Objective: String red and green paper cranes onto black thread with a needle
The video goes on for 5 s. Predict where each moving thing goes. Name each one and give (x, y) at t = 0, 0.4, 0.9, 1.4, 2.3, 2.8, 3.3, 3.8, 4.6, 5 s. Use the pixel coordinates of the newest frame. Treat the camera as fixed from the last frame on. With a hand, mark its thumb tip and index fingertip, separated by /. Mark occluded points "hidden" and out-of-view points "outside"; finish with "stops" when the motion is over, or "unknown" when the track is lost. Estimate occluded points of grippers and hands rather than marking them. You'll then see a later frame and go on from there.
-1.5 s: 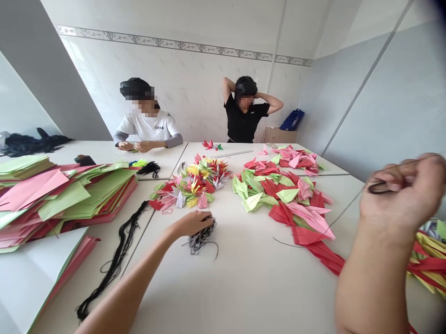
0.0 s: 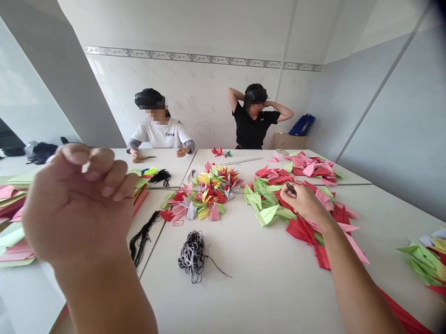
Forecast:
black thread snips: (291, 190) (289, 199) (286, 205) (294, 206) (300, 207) (306, 210) (297, 214) (296, 218) stops
length of black thread: (216, 184) (235, 237) (261, 197) (265, 207) (239, 235) (261, 206) (241, 234) (242, 234) (236, 242) (236, 242)
left hand: (92, 153)/(101, 162) (242, 193)/(252, 191) (252, 209)/(267, 202) (257, 207)/(256, 214) (260, 200)/(256, 208) (259, 206)/(256, 215) (255, 200)/(254, 207) (256, 202)/(255, 211) stops
right hand: (281, 193)/(290, 197) (268, 201)/(263, 192) (258, 210)/(262, 200) (267, 203)/(271, 214) (276, 200)/(276, 210) (275, 204)/(281, 211) (268, 206)/(271, 215) (268, 209)/(268, 216) stops

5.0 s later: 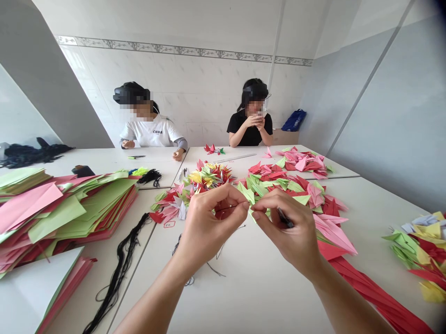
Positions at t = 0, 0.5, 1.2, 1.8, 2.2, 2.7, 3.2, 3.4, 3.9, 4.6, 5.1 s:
black thread snips: (285, 218) (285, 219) (285, 219) (284, 219) (283, 219) (283, 219) (284, 218) (280, 221) (273, 222) (291, 206) (280, 203)
length of black thread: (223, 246) (223, 246) (224, 246) (223, 248) (223, 248) (244, 206) (251, 207) (251, 207) (252, 208) (252, 205) (248, 205)
left hand: (244, 205)/(245, 214) (244, 207)/(244, 215) (245, 206)/(246, 214) (245, 206)/(249, 214) (246, 205)/(249, 212) (246, 208)/(248, 208) (242, 209)/(246, 214) (240, 208)/(245, 211) (242, 208)/(245, 214) (241, 208)/(241, 215) (233, 206)/(244, 207)
right hand: (256, 210)/(257, 217) (256, 210)/(257, 217) (256, 211)/(258, 219) (256, 210)/(256, 218) (255, 210)/(257, 219) (255, 211)/(257, 218) (258, 209)/(258, 210) (260, 208)/(256, 212) (261, 207)/(259, 212) (271, 197)/(271, 207) (265, 195)/(265, 205)

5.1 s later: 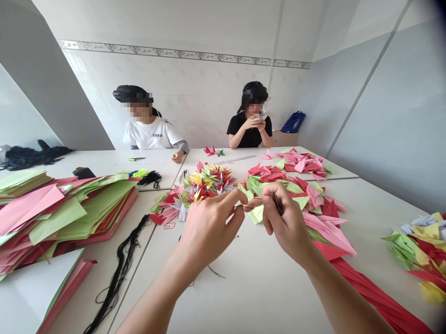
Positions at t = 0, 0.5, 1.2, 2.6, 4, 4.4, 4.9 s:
black thread snips: (278, 204) (271, 207) (271, 207) (269, 207) (276, 212) (280, 207) (281, 205)
length of black thread: (247, 206) (246, 211) (246, 212) (246, 212) (223, 250) (249, 204) (225, 251)
left hand: (233, 206)/(243, 208) (242, 213)/(247, 214) (244, 212)/(249, 203) (242, 215)/(243, 216) (253, 209)/(244, 218) (242, 199)/(244, 207) (249, 204)/(253, 209)
right hand: (263, 196)/(264, 206) (256, 201)/(257, 212) (255, 200)/(259, 211) (253, 203)/(257, 213) (254, 209)/(258, 217) (258, 201)/(258, 199) (259, 199)/(260, 208)

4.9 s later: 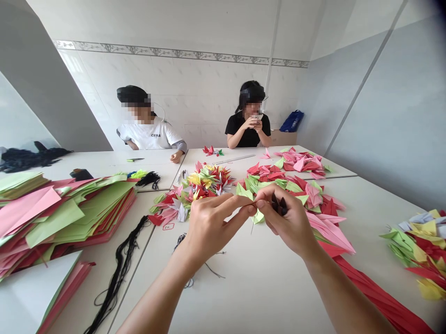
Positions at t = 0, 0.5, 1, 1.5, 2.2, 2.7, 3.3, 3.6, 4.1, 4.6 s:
black thread snips: (279, 205) (290, 198) (292, 194) (294, 191) (281, 204) (260, 214) (263, 213) (299, 196) (397, 180) (433, 195)
length of black thread: (224, 251) (247, 200) (247, 198) (242, 195) (250, 213) (216, 255) (206, 241) (205, 237) (302, 180) (346, 219)
sewing needle: (252, 225) (247, 220) hidden hidden hidden (242, 206) (233, 206) (268, 200) (396, 164) hidden
left hand: (247, 204)/(252, 209) (238, 199)/(244, 201) (236, 201)/(242, 205) (230, 197)/(235, 204) (256, 216)/(253, 220) (246, 203)/(239, 215) (226, 189)/(222, 200) (226, 189)/(222, 201) (214, 187)/(210, 198) (226, 208)/(224, 217)
right hand: (257, 199)/(258, 208) (268, 191)/(269, 198) (272, 186)/(273, 195) (275, 185)/(275, 192) (256, 202)/(262, 210) (242, 215)/(234, 205) (244, 213)/(252, 220) (271, 191)/(273, 196) (380, 160)/(389, 166) (445, 173)/outside

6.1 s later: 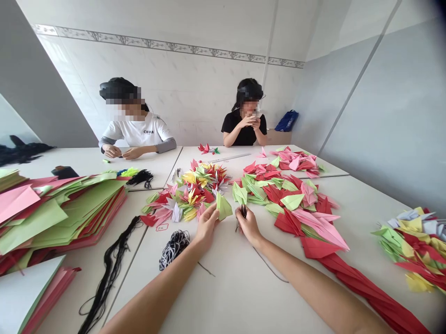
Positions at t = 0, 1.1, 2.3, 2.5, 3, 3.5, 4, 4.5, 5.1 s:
left hand: (221, 208)/(223, 202) (215, 205)/(216, 205) (221, 208)/(225, 209) (222, 208)/(225, 209) (222, 209)/(225, 212) (226, 213)/(224, 214) (224, 213)/(224, 212) (226, 216)/(226, 213) (225, 214)/(223, 217)
right hand: (235, 209)/(238, 214) (229, 219)/(234, 223) (229, 216)/(233, 221) (230, 216)/(233, 220) (229, 217)/(230, 220) (228, 216)/(230, 220) (228, 219)/(228, 221) (228, 218)/(232, 224) (229, 218)/(233, 224)

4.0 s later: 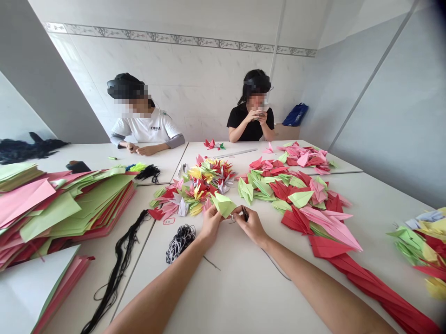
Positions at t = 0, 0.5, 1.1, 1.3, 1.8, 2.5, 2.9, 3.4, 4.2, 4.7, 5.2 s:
black thread snips: (245, 213) (245, 212) (245, 214) (244, 215) (244, 217) (244, 217) (248, 206) (251, 210) (256, 213) (248, 219) (248, 220)
length of black thread: (276, 265) (276, 265) (276, 266) (277, 267) (277, 268) (276, 268) (264, 250) (267, 252) (267, 251) (241, 218) (240, 220)
light green paper crane: (224, 205) (225, 206) (226, 205) (223, 206) (224, 208) (223, 207) (218, 206) (223, 207) (235, 217) stops
left hand: (229, 208)/(229, 208) (231, 211)/(231, 209) (230, 210)/(228, 212) (227, 209)/(229, 209) (229, 212)/(231, 211) (227, 212)/(229, 209) (224, 211)/(227, 204) (227, 205)/(228, 208) (234, 215)/(229, 223) stops
right hand: (234, 214)/(234, 217) (233, 213)/(238, 219) (234, 213)/(238, 220) (232, 215)/(234, 220) (232, 217)/(233, 208) (235, 214)/(235, 204) (241, 207)/(240, 207) (247, 211)/(245, 205) (252, 213)/(250, 204) (244, 220)/(243, 217) (244, 220)/(242, 218)

